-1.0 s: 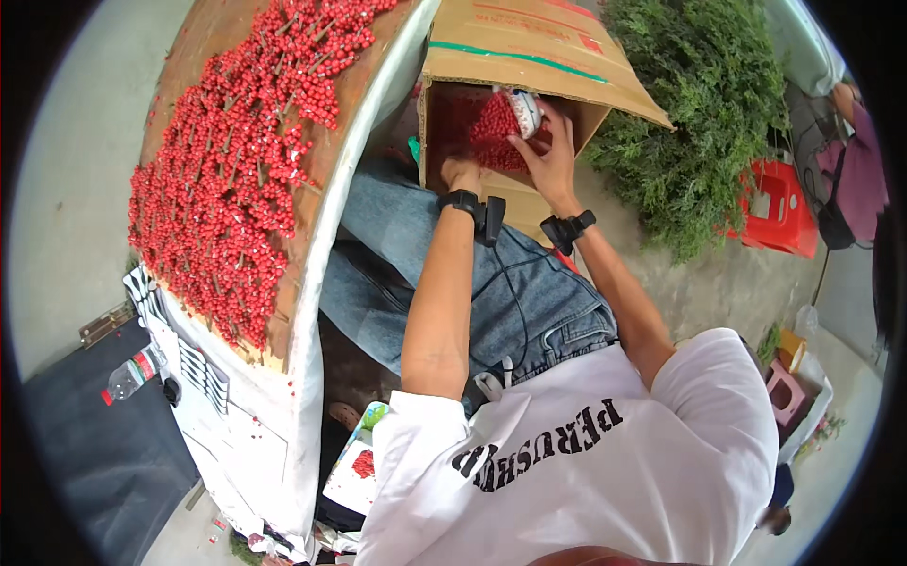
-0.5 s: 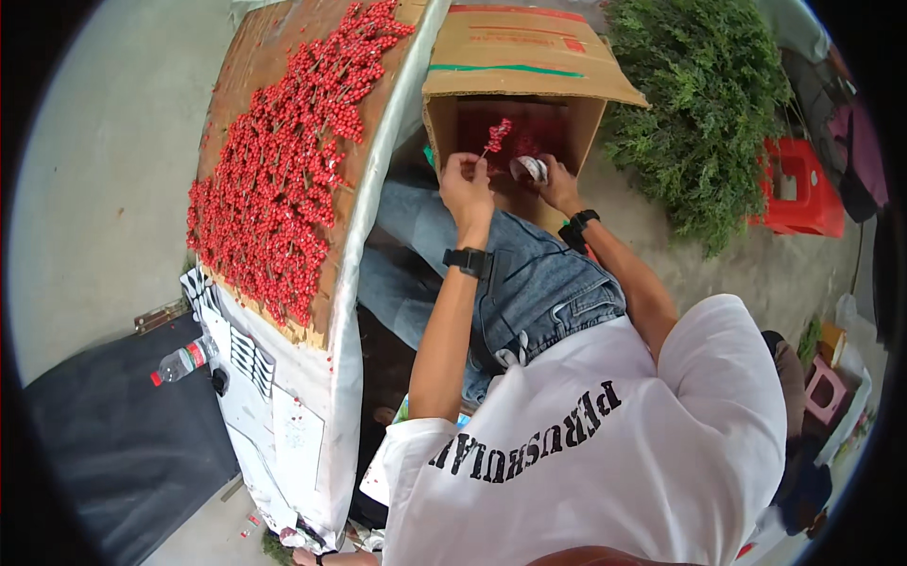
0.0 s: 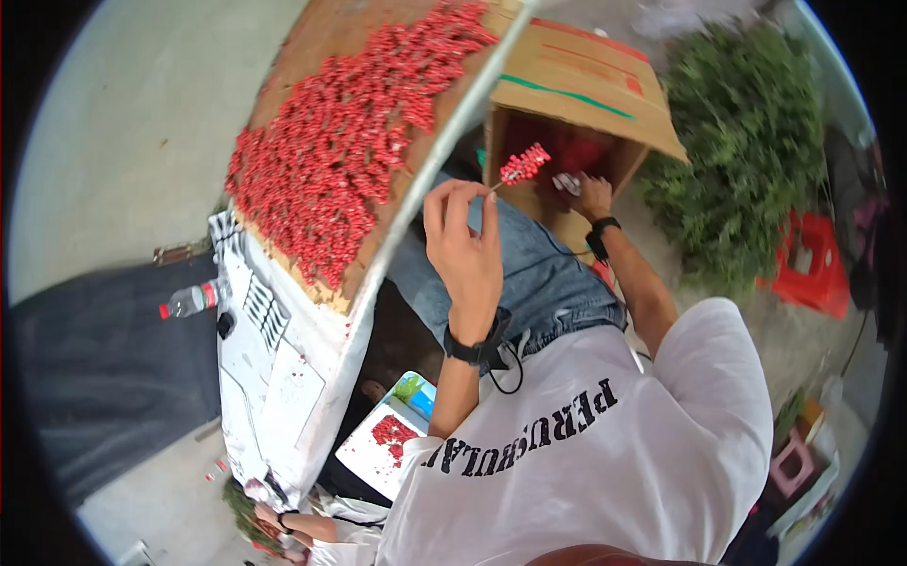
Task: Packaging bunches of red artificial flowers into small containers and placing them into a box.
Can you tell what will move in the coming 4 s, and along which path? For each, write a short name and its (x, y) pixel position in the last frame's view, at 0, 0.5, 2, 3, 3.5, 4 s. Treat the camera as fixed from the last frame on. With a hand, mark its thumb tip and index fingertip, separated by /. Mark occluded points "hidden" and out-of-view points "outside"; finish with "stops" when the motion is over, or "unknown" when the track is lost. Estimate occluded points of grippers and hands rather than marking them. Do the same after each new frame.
left hand: (489, 197)/(483, 190) (293, 116)/(285, 116) (337, 66)/(333, 70) (314, 278)/(314, 280) (344, 388)/(357, 405) (351, 367)/(347, 361)
right hand: (565, 191)/(576, 178) (567, 196)/(578, 183) (560, 200)/(581, 191) (572, 182)/(582, 168) (573, 200)/(565, 186) (561, 211)/(563, 175)

